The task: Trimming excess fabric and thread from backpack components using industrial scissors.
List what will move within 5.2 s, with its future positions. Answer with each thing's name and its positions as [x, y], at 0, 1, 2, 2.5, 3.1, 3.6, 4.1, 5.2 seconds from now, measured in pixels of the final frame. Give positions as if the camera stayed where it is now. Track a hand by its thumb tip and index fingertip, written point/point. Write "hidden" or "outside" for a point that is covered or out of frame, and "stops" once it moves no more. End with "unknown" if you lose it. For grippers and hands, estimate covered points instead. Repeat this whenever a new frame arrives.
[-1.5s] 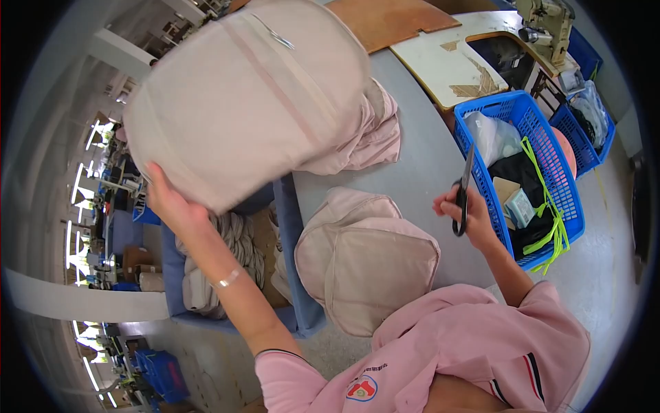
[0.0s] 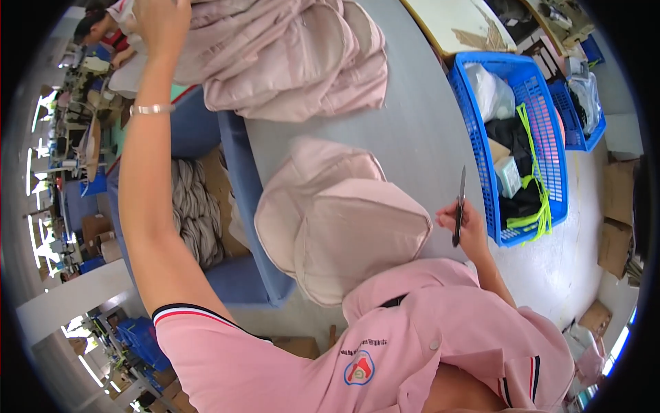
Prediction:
black-handled scissors: [459, 210] [443, 202] [444, 223] [442, 228] [442, 235] [437, 239] [431, 238] [421, 236]
pale pink backpack panel: [359, 243] [363, 256] [399, 270] [398, 267] [399, 269] [397, 271] [396, 270] [391, 274]
left hand: outside [305, 285]/[304, 282] [372, 268]/[371, 262] [370, 271]/[371, 265] [372, 274]/[373, 268] [373, 274]/[374, 268] [376, 272]/[375, 266] [355, 275]/[355, 269]
right hand: [440, 216]/[444, 211] [435, 215]/[440, 203] [446, 242]/[452, 214] [459, 232]/[461, 213] [454, 241]/[461, 223] [452, 247]/[460, 227] [441, 249]/[452, 226] [437, 242]/[440, 224]

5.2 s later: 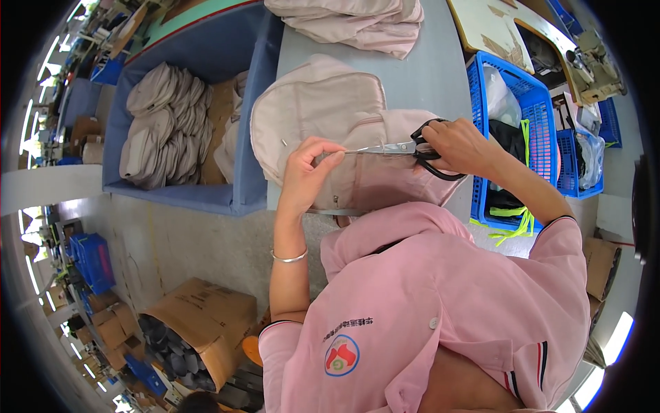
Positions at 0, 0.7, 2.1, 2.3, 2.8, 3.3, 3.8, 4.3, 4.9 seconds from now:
black-handled scissors: [412, 149] [396, 131] [411, 101] [419, 108] [509, 95] [486, 142] [411, 129] [416, 134] [384, 146]
pale pink backpack panel: [376, 170] [376, 170] [391, 161] [395, 164] [372, 115] [324, 148] [333, 178] [341, 178] [338, 182]
left hand: [340, 157]/[341, 153] [338, 157]/[331, 149] [385, 213]/[387, 205] [387, 213]/[391, 209] [327, 186]/[329, 176] [259, 147]/[259, 142] [305, 143]/[303, 137] [301, 149]/[297, 146] [312, 158]/[310, 157]
right hand: [426, 161]/[433, 140] [410, 142]/[416, 119] [419, 111]/[426, 98] [423, 116]/[433, 103] [466, 102]/[495, 96] [458, 142]/[466, 112] [396, 148]/[409, 132] [426, 150]/[432, 122] [403, 159]/[410, 133]

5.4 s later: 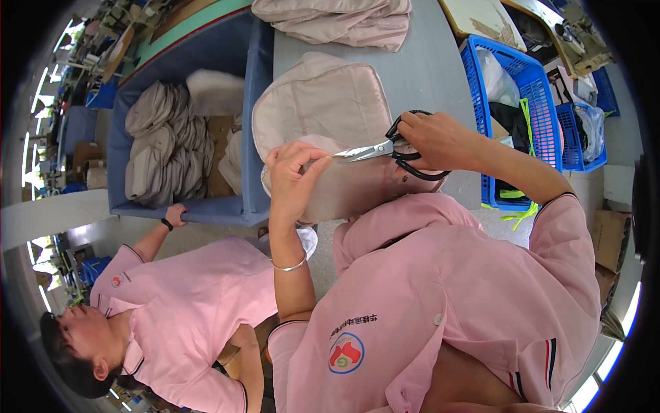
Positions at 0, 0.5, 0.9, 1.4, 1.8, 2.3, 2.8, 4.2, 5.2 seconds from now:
black-handled scissors: [388, 149] [389, 151] [382, 148] [384, 145] [378, 148] [359, 142] [389, 139] [403, 98] [488, 142]
pale pink backpack panel: [349, 183] [346, 183] [345, 183] [348, 181] [349, 182] [345, 178] [351, 174] [315, 166] hidden
left hand: [326, 162]/[324, 161] [319, 165]/[317, 162] [305, 170]/[301, 164] [305, 169]/[303, 163] [298, 174]/[294, 163] [288, 175]/[280, 160] [287, 173]/[283, 163] [285, 119]/[290, 99] unknown
right hand: [405, 162]/[410, 136] [405, 168]/[412, 142] [397, 166]/[404, 136] [396, 164]/[403, 133] [392, 160]/[398, 137] [378, 151]/[381, 131] [399, 151]/[398, 132] [387, 131]/[407, 97] [478, 134]/[479, 138]

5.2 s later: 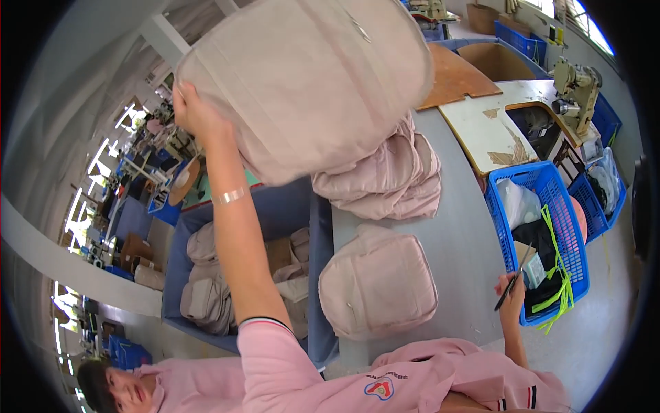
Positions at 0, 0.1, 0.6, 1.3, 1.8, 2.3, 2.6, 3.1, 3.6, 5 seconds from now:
black-handled scissors: [513, 281] [510, 288] [477, 302] [465, 302] [435, 274] [450, 307] [487, 288] [435, 302] [447, 287] [453, 296]
pale pink backpack panel: [304, 83] [298, 53] [328, 93] [332, 138] hidden hidden hidden hidden hidden hidden
pale pink backpack panel: [378, 284] [378, 284] [378, 284] [378, 284] [381, 293] [406, 317] [414, 313] [409, 345] [410, 340] [411, 337]
left hand: [191, 78]/[188, 74] [205, 48]/[190, 52] [347, 91]/[333, 88] [326, 178]/[323, 172] [330, 294]/[326, 293] [372, 281]/[370, 279] [373, 298]/[372, 299] [379, 316]/[373, 314] [396, 315]/[393, 315] [386, 323]/[384, 323]
right hand: [504, 278]/[506, 279] [498, 287]/[500, 290] [466, 304]/[470, 308] [452, 305]/[460, 303] [425, 279]/[434, 278] [437, 323]/[449, 312] [475, 295]/[484, 276] [441, 309]/[443, 298] [446, 303]/[456, 293] [463, 301]/[465, 283]

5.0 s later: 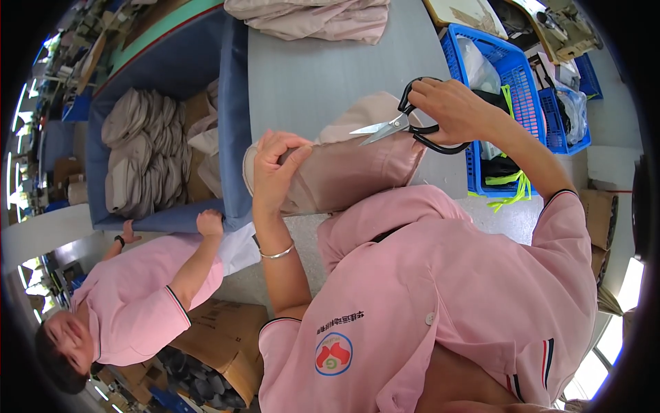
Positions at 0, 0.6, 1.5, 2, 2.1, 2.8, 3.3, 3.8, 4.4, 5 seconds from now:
black-handled scissors: [402, 122] [392, 127] [391, 132] [383, 135] [384, 134] [379, 137] [374, 132] [365, 131] [348, 132] [364, 87]
pale pink backpack panel: [345, 168] [338, 169] [334, 168] [333, 172] [331, 172] [335, 173] [329, 174] [330, 175] [327, 175] [335, 155]
left hand: [308, 150]/[307, 150] [309, 151]/[307, 150] [311, 154]/[309, 155] [312, 155]/[310, 155] [314, 155]/[312, 156] [316, 154]/[320, 150] [301, 163]/[298, 156] [299, 159]/[295, 153] [278, 164]/[274, 160] [342, 210]/[345, 213]
right hand: [415, 131]/[419, 106] [410, 138]/[415, 113] [408, 142]/[412, 117] [397, 151]/[405, 119] [397, 151]/[404, 119] [395, 149]/[402, 123] [393, 141]/[394, 116] [385, 143]/[388, 115] [368, 142]/[370, 114] [367, 101]/[372, 89]

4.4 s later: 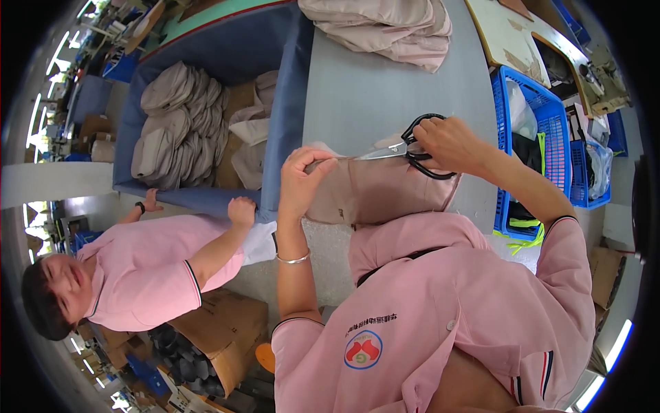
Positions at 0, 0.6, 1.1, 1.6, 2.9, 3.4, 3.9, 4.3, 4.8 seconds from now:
black-handled scissors: [402, 150] [418, 110] [436, 139] [463, 139] [425, 143] [420, 145] [421, 150] [417, 153] [410, 154]
pale pink backpack panel: [376, 186] [379, 169] [382, 172] [353, 142] [378, 186] [375, 188] [377, 190] [376, 192] [374, 194]
left hand: [332, 166]/[328, 162] [374, 224]/[376, 227] [356, 217]/[360, 217] [316, 154]/[312, 149] [338, 143]/[332, 144] [336, 147]/[331, 147] [349, 156]/[342, 152] [350, 157]/[342, 155] [353, 162]/[345, 159]
right hand: [418, 163]/[425, 138] [420, 124]/[425, 114] [430, 150]/[438, 152] [457, 152]/[461, 139] [440, 154]/[443, 132] [434, 154]/[439, 137] [429, 162]/[439, 146] [425, 168]/[437, 149] [422, 167]/[429, 146]

